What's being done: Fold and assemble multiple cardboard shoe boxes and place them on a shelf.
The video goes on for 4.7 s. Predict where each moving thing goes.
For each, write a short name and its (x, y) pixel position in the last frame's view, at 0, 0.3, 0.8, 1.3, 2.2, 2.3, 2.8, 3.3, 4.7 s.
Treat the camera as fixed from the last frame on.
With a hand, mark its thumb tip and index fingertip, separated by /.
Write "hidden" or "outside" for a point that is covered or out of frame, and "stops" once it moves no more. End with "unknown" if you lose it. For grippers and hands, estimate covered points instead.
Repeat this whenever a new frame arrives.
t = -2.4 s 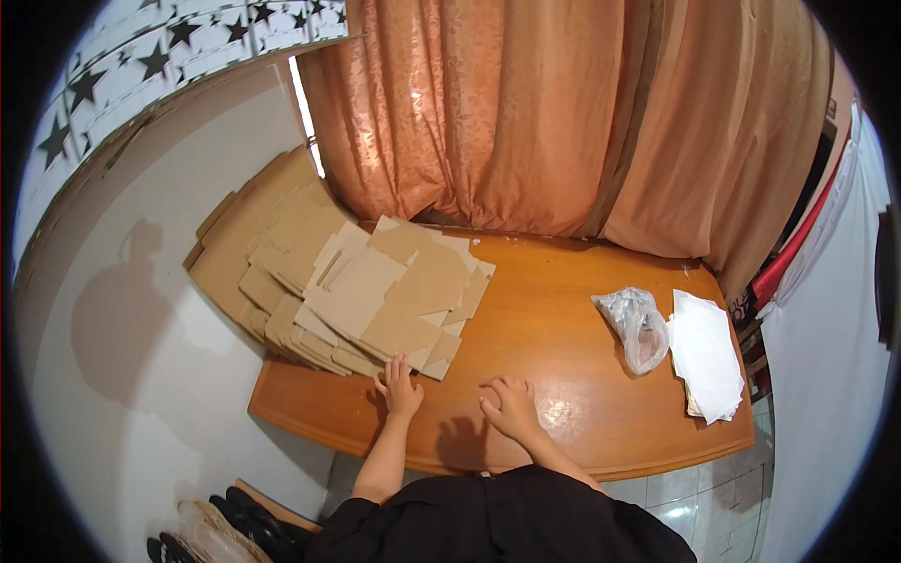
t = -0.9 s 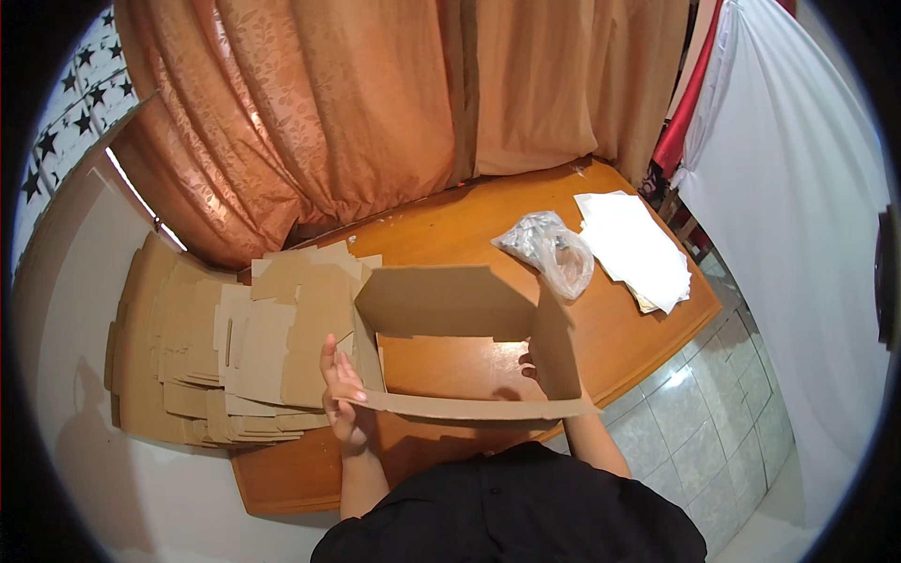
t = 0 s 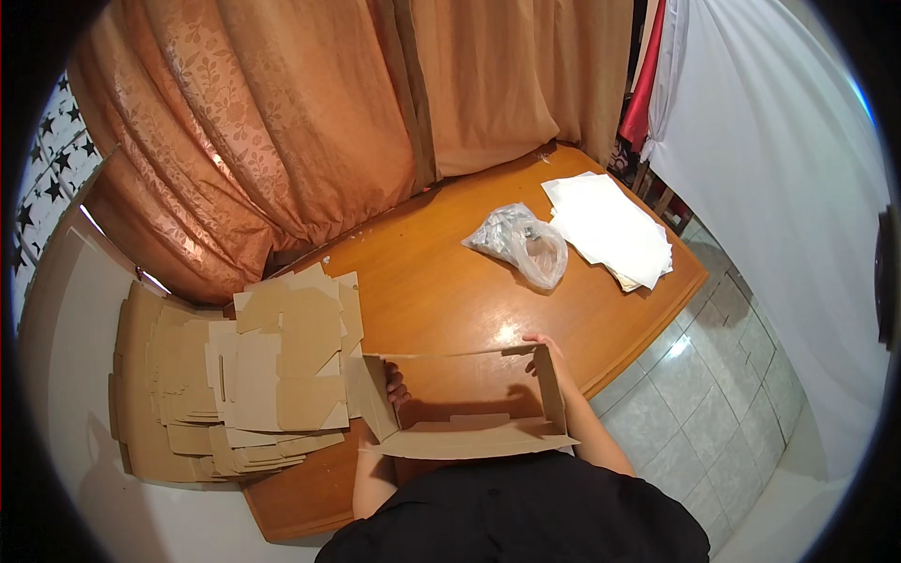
brown cardboard shoe box: (465, 408) (477, 396) (482, 400) (488, 394) (486, 384) (488, 383) (484, 382) (483, 386) (478, 371)
left hand: (369, 368)/(396, 372) (395, 313)/(414, 328) (400, 356)/(412, 355) (409, 353)/(419, 354) (437, 397)/(423, 372) (444, 399)/(441, 379) (451, 405)/(448, 391) (430, 376)/(412, 349) (424, 404)/(412, 384)
right hand: (542, 335)/(524, 342) (553, 327)/(535, 345) (549, 334)/(544, 350) (565, 334)/(555, 331) (551, 361)/(547, 329) (545, 363)/(541, 332) (529, 379)/(542, 338) (536, 367)/(539, 352) (552, 384)/(554, 373)

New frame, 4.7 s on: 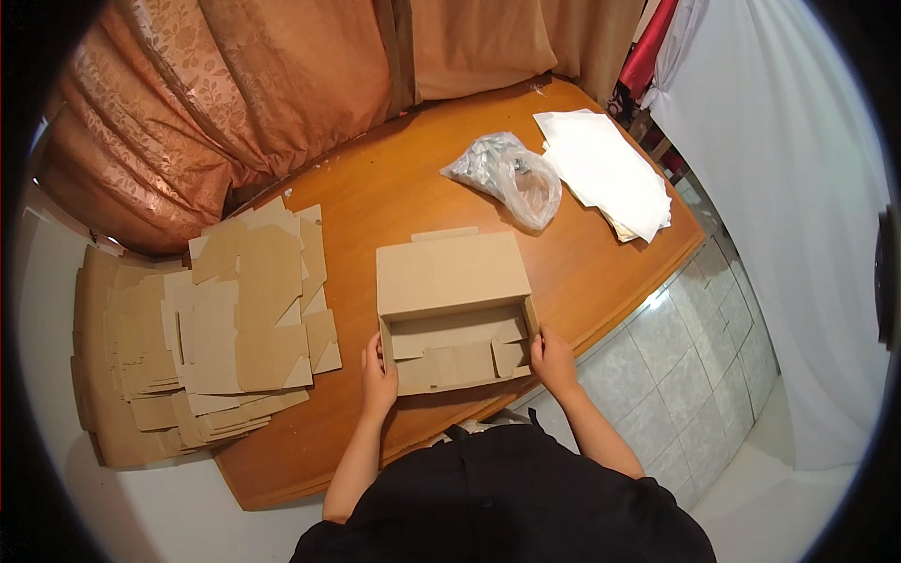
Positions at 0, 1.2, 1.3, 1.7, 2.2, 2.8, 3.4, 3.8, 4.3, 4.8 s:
brown cardboard shoe box: (455, 324) (451, 317) (453, 315) (477, 298) stops
white paper sheet: (605, 172) (605, 172) (605, 172) (605, 172) (607, 174) (636, 219) (562, 190) (490, 271) (455, 204) (478, 277)
left hand: (393, 357)/(380, 334) (457, 371)/(434, 336) (457, 371)/(433, 335) (465, 342)/(438, 315) (528, 272)/(522, 258) (617, 239)/(628, 220) (542, 171)/(535, 180) (428, 239)/(425, 256) (382, 204)/(380, 208) (431, 349)/(441, 337)
right hand: (537, 338)/(539, 325) (464, 361)/(480, 322) (464, 360)/(479, 321) (486, 321)/(480, 295) (634, 242)/(632, 234) (648, 252)/(647, 248) (644, 226)/(626, 207) (563, 235)/(560, 245) (546, 179)/(536, 179) (549, 271)/(541, 272)

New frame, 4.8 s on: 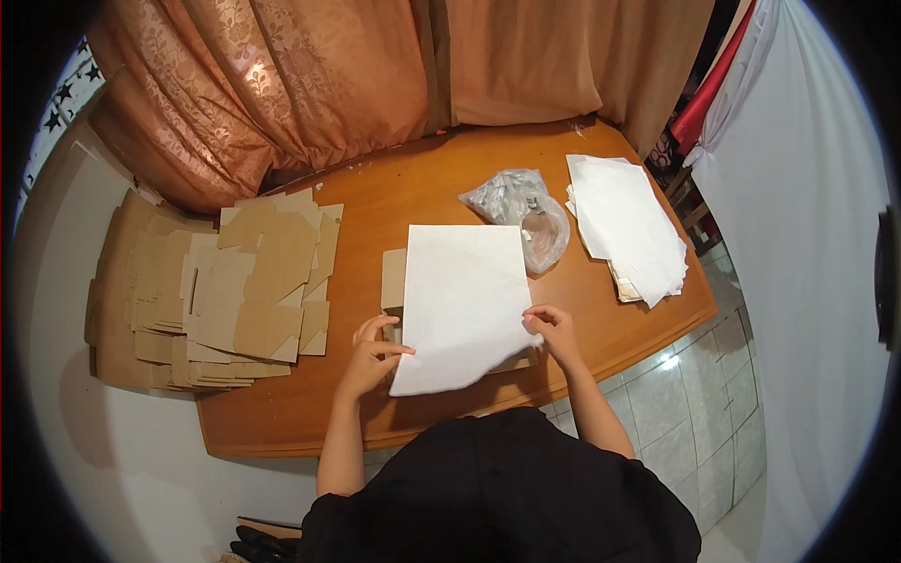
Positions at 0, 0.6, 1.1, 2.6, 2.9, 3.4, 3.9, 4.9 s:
white paper sheet: (463, 305) (457, 331) (457, 338) (460, 342) stops
small silica gel packet: hidden hidden hidden hidden hidden (535, 224) (491, 320) (493, 345)
left hand: (401, 359)/(411, 352) (394, 369)/(404, 360) (472, 337)/(494, 319) (451, 357)/(442, 348) (436, 372)/(434, 362) (447, 338)/(449, 297) (435, 321)/(441, 310) (439, 361)/(442, 355)
right hand: (532, 315)/(526, 315) (524, 339)/(524, 323) (547, 332)/(550, 316) (546, 292)/(545, 284) (533, 248)/(529, 237) (529, 242)/(526, 237) (497, 314)/(495, 311) (492, 349)/(492, 346)

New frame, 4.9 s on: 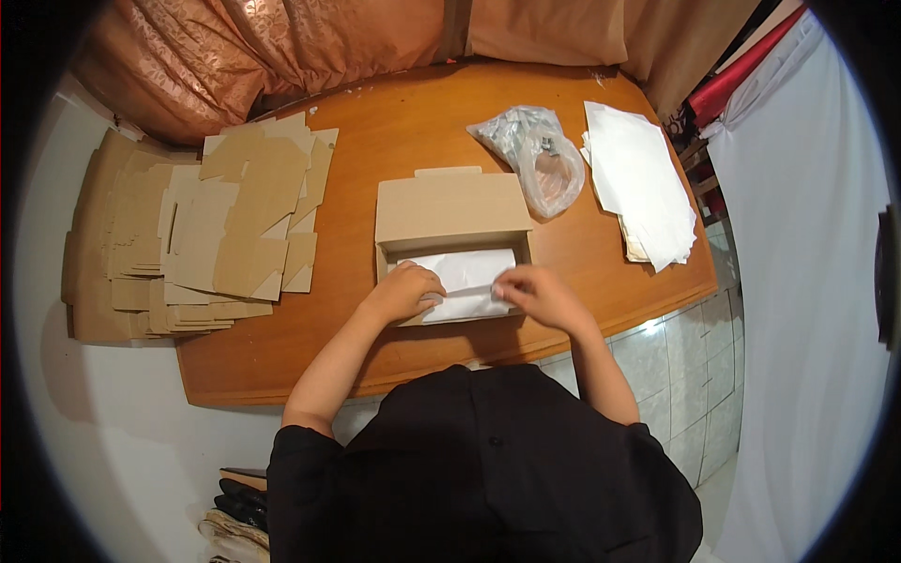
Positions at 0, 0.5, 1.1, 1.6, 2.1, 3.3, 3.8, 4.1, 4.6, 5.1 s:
brown cardboard shoe box: (453, 246) (454, 247) (452, 232) (481, 276) (472, 274) (453, 295) (365, 511) outside hidden hidden
small silica gel packet: (497, 291) (475, 284) (475, 284) (475, 284) hidden hidden hidden hidden hidden hidden
left hand: (435, 303)/(440, 296) (420, 299)/(421, 297) (414, 324)/(384, 287) (431, 313)/(355, 288) (441, 311)/(387, 282) (486, 342)/(440, 336) (432, 545)/(383, 553) outside unknown
right hand: (497, 295)/(497, 292) (504, 237)/(519, 205) (532, 185)/(543, 171) (526, 264)/(579, 207) (524, 304)/(541, 269) (527, 308)/(519, 287) (458, 510)/(428, 480) outside outside unknown

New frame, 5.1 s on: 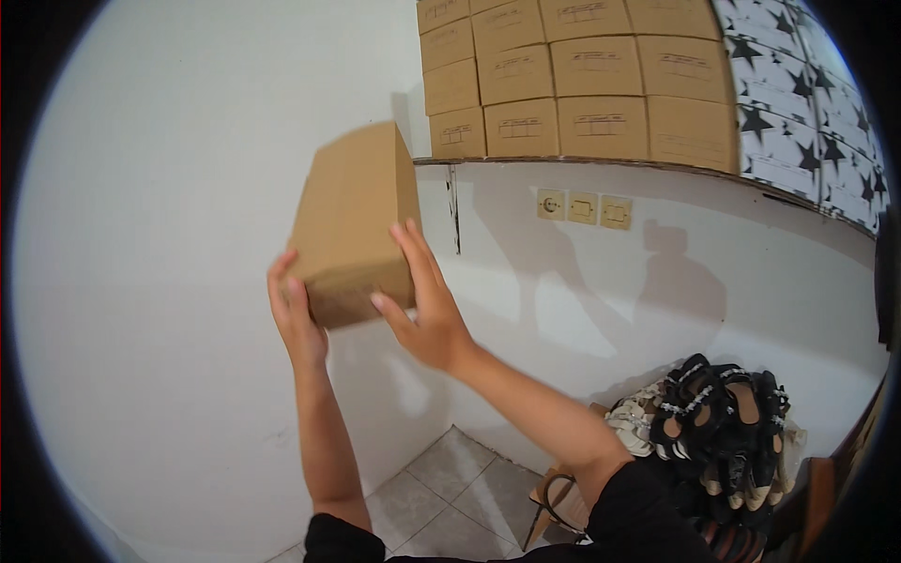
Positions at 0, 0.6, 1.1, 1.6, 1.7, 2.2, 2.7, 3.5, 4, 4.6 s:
brown cardboard shoe box: (358, 225) (400, 137) (446, 135) (440, 136) (440, 136) (440, 136) hidden hidden hidden hidden
left hand: (288, 272)/(292, 246) (347, 120)/(365, 120) (403, 116)/(415, 121) (335, 219)/(337, 205) (378, 282)/(379, 270) (533, 376)/(543, 367) (711, 552)/(725, 546) unknown
right hand: (380, 294)/(398, 224) (392, 159)/(394, 126) (414, 159)/(433, 136) (408, 264)/(403, 235) (437, 321)/(437, 293) (625, 509)/(661, 496) unknown

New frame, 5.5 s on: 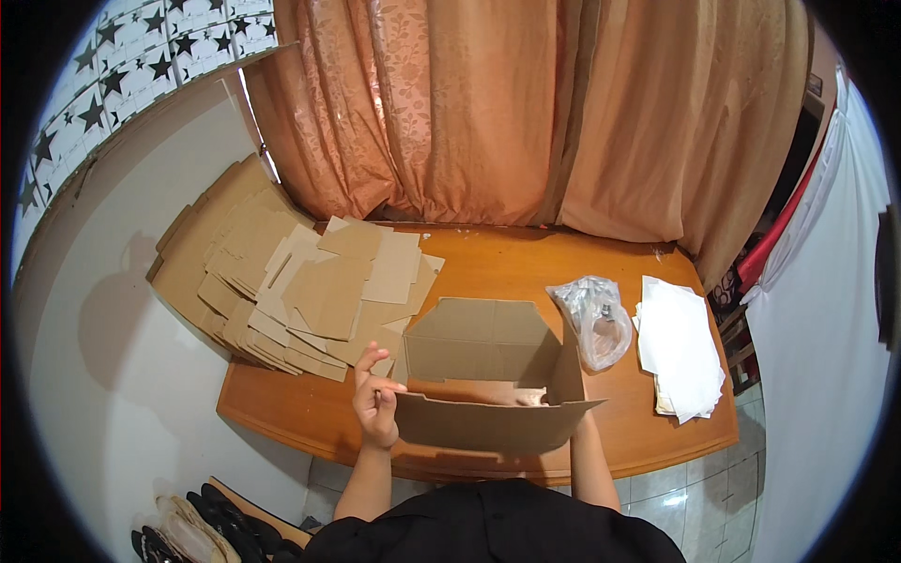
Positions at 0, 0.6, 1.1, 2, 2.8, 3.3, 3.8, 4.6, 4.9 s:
brown cardboard shoe box: (489, 377) (504, 424) (501, 429) (509, 402) (510, 396) (526, 402) (520, 403) stops
left hand: (381, 397)/(400, 387) (401, 384)/(426, 378) (405, 369)/(419, 391) (415, 373)/(422, 373) (468, 430)/(439, 387) (467, 408)/(465, 389) (491, 418)/(484, 398) (486, 417)/(480, 398) (469, 402)/(453, 379)
right hand: (576, 357)/(548, 361) (586, 357)/(561, 361) (577, 351)/(559, 372) (576, 354)/(565, 356) (603, 368)/(587, 352) (599, 365)/(581, 363) (572, 373)/(569, 349) (554, 400)/(571, 362) (558, 393)/(565, 369)

